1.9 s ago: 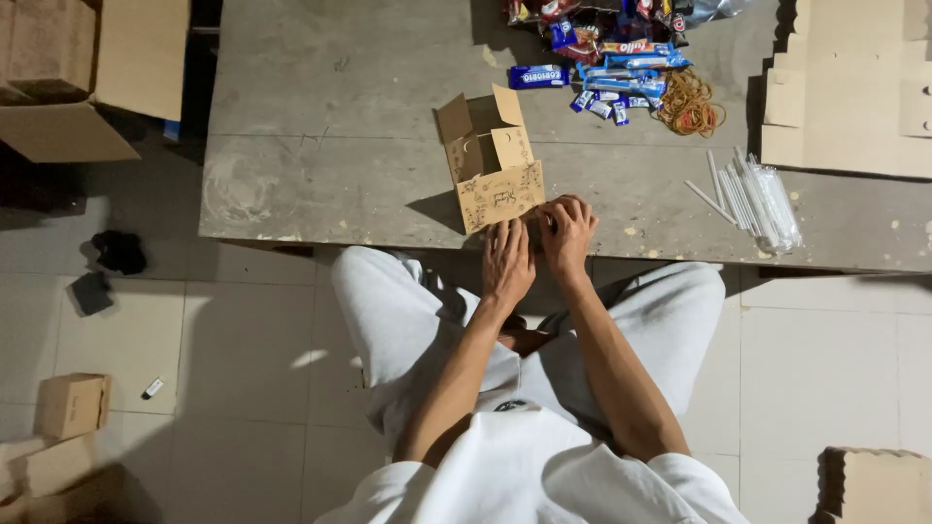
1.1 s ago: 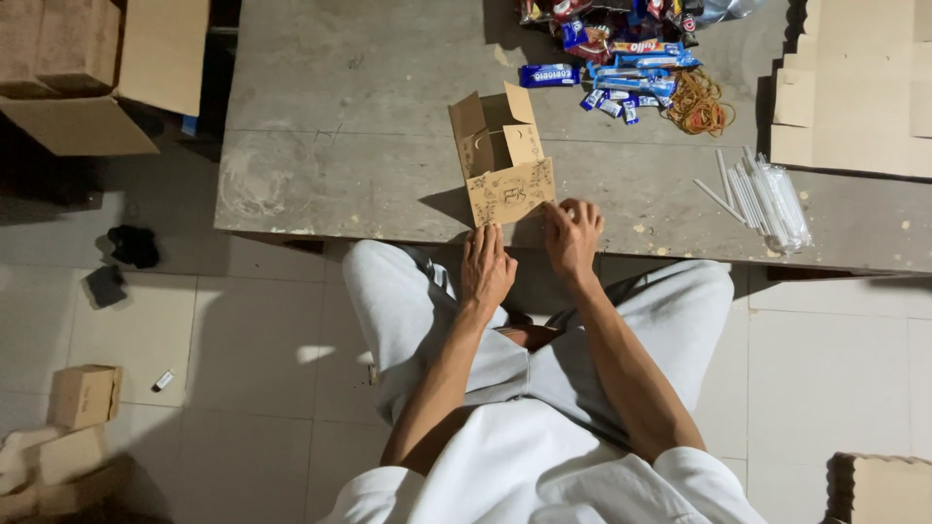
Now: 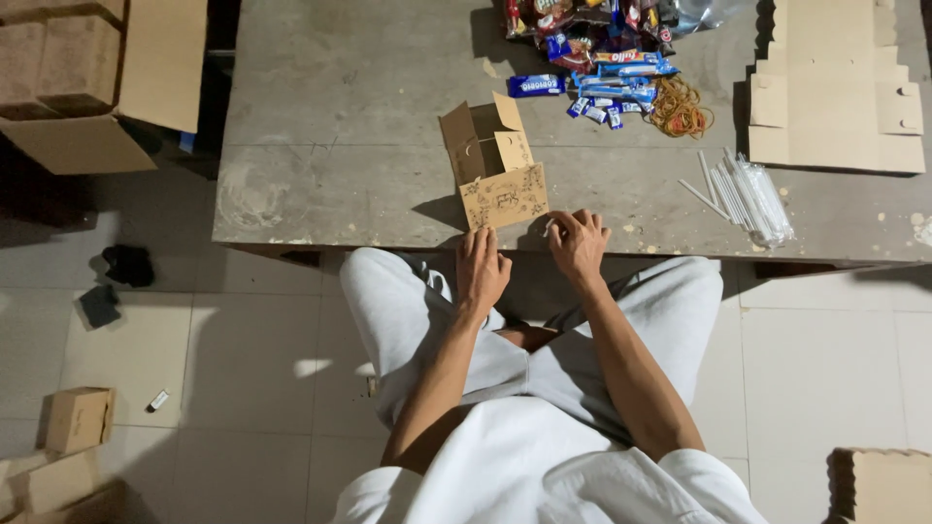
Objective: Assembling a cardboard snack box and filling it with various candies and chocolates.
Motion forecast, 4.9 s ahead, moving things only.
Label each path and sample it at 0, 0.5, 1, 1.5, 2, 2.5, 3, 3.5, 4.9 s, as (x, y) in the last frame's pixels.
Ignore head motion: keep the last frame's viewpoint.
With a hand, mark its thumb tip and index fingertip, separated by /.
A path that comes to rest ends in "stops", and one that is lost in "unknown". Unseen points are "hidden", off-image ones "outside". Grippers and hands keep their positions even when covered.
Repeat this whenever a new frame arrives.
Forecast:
brown cardboard snack box: (494, 164) (499, 164) (519, 180) (535, 180) (529, 181) (528, 180) (522, 179) (514, 177) (523, 170)
left hand: (498, 256)/(492, 231) (487, 235)/(483, 233) (544, 252)/(556, 225) (507, 254)/(491, 234) (569, 293)/(570, 259) (499, 260)/(500, 249) (498, 256)/(489, 228) (499, 256)/(491, 231) (491, 223)/(484, 225)
right hand: (553, 225)/(550, 216) (559, 223)/(561, 220) (556, 236)/(562, 221) (590, 215)/(593, 198) (571, 214)/(576, 198) (563, 241)/(556, 234) (570, 239)/(569, 217) (560, 234)/(557, 216) (564, 220)/(570, 205)

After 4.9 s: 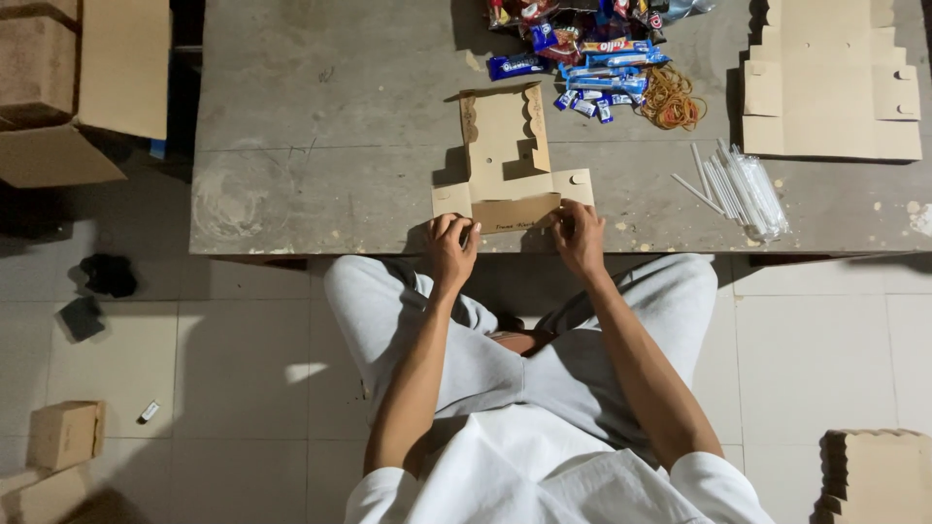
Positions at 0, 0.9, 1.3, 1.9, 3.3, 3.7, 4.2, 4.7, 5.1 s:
left hand: (479, 226)/(471, 227) (529, 251)/(533, 241) (533, 254)/(533, 235) (486, 254)/(486, 232) (476, 265)/(483, 234) (481, 262)/(484, 233) (477, 260)/(482, 232) (518, 230)/(512, 203) (559, 221)/(548, 203)
right hand: (554, 219)/(560, 203) (548, 216)/(546, 212) (546, 219)/(546, 211) (548, 217)/(545, 210) (525, 246)/(518, 230) (538, 241)/(534, 229) (577, 234)/(568, 223) (607, 215)/(612, 208) (586, 221)/(596, 222)

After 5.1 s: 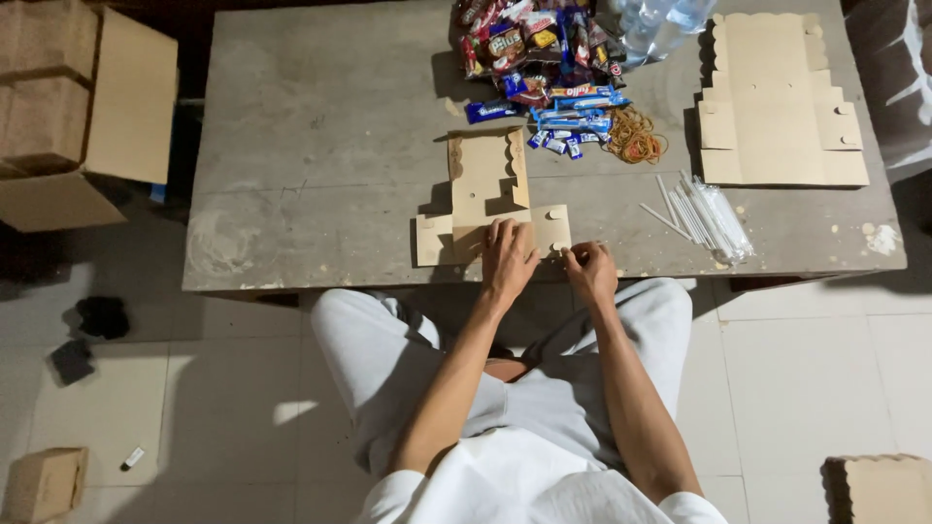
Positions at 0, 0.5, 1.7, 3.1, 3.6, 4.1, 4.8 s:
brown cardboard snack box: (491, 201) (487, 218) (485, 218) (482, 219) stops
left hand: (536, 251)/(524, 234) (536, 261)/(533, 254) (537, 266)/(530, 257) (539, 254)/(526, 245) (538, 254)/(527, 245) (537, 254)/(530, 244) (418, 271)/(397, 259)
right hand: (563, 251)/(573, 251) (568, 254)/(569, 262) (552, 256)/(545, 262) (550, 253)/(546, 262) (542, 252)/(540, 259) (541, 250)/(536, 256) (492, 269)/(498, 272)

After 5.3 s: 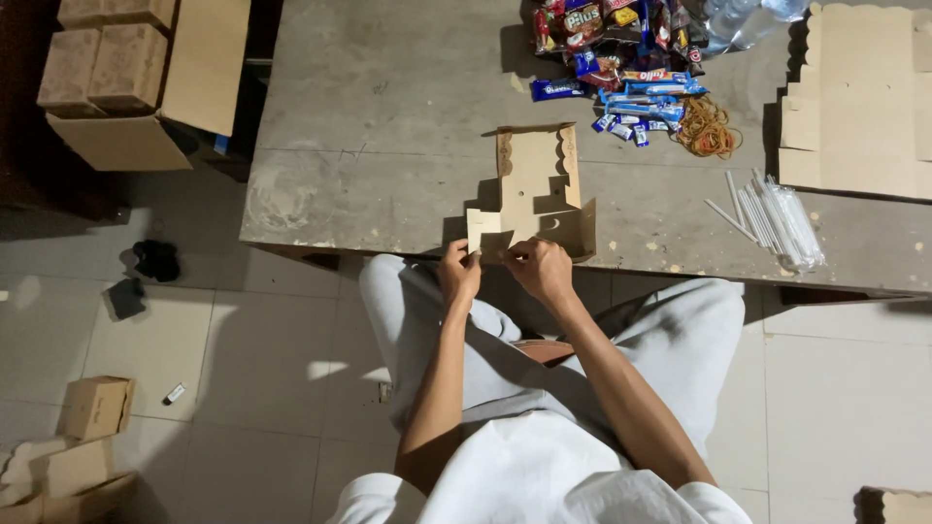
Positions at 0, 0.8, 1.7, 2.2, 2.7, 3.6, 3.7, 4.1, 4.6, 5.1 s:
left hand: (476, 251)/(468, 243) (491, 258)/(488, 244) (495, 254)/(491, 247) (504, 250)/(490, 241) (506, 261)/(498, 242) (509, 265)/(506, 247) (506, 264)/(506, 247) (502, 262)/(502, 251) (506, 252)/(491, 235) (513, 220)/(499, 179)
right hand: (508, 259)/(510, 258) (512, 256)/(509, 243) (510, 256)/(508, 245) (513, 255)/(510, 244) (514, 254)/(508, 247) (515, 256)/(506, 250) (514, 257)/(505, 251) (514, 255)/(506, 251) (516, 242)/(514, 237) (598, 229)/(614, 198)

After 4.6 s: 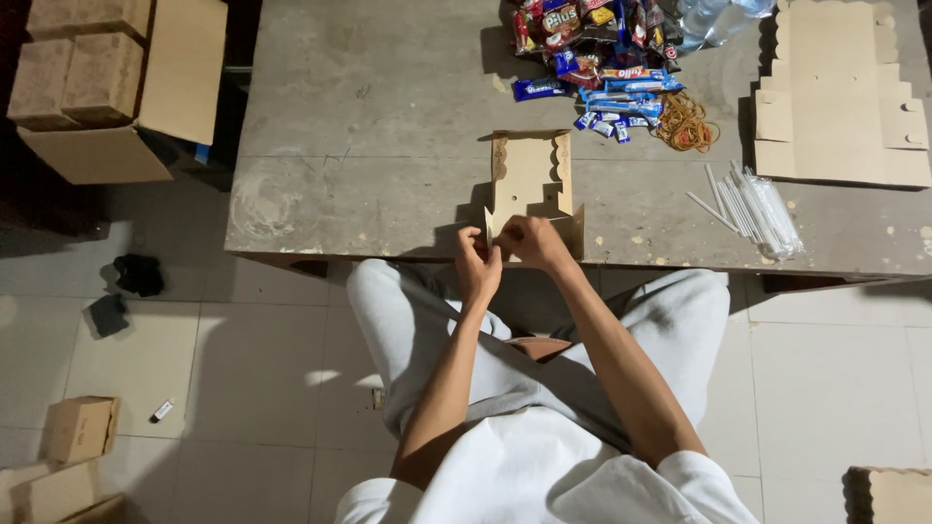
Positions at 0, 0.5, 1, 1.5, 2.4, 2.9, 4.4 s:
brown cardboard snack box: (533, 198) (534, 198) (533, 198) (536, 196) (541, 216) (538, 206) (537, 216)
left hand: (495, 250)/(479, 233) (501, 218)/(485, 177) (505, 217)/(500, 188) (500, 201)/(490, 203) (498, 216)/(498, 204) (511, 225)/(506, 207) (507, 218)/(514, 205)
right hand: (505, 239)/(503, 234) (585, 223)/(599, 192) (577, 228)/(581, 192) (571, 232)/(591, 183) (574, 218)/(575, 202) (546, 208)/(552, 204) (520, 212)/(518, 208)

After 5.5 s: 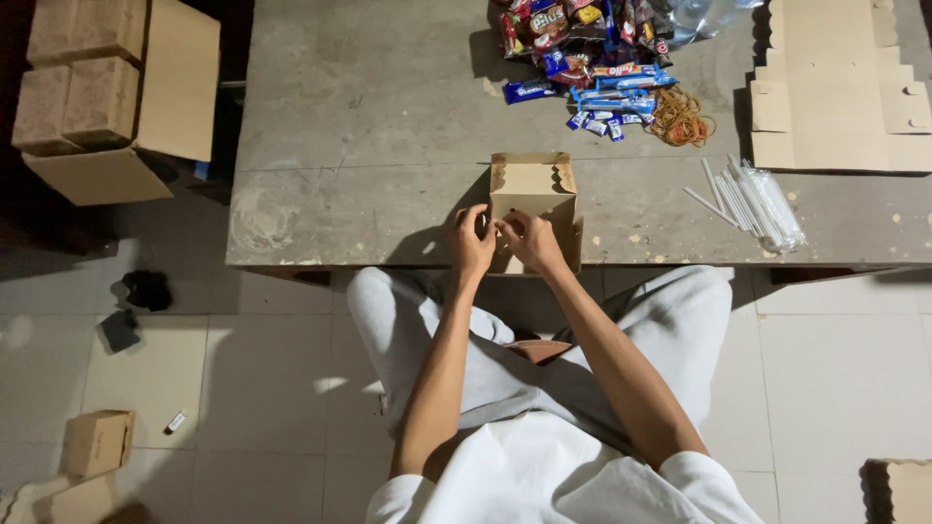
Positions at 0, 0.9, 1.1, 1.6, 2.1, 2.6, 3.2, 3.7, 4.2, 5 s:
left hand: (492, 221)/(484, 205) (478, 232)/(475, 228) (475, 234)/(475, 235) (484, 232)/(485, 237) (487, 231)/(489, 242) (488, 224)/(484, 231) (491, 229)/(485, 222) (491, 227)/(493, 236) (492, 229)/(488, 230) (576, 217)/(576, 209)
right hand: (496, 225)/(501, 223) (494, 222)/(493, 216) (495, 225)/(493, 219) (495, 228)/(494, 224) (494, 230)/(494, 229) (502, 225)/(502, 226) (501, 224)/(501, 236) (501, 228)/(499, 234) (523, 239)/(515, 228) (582, 229)/(579, 227)

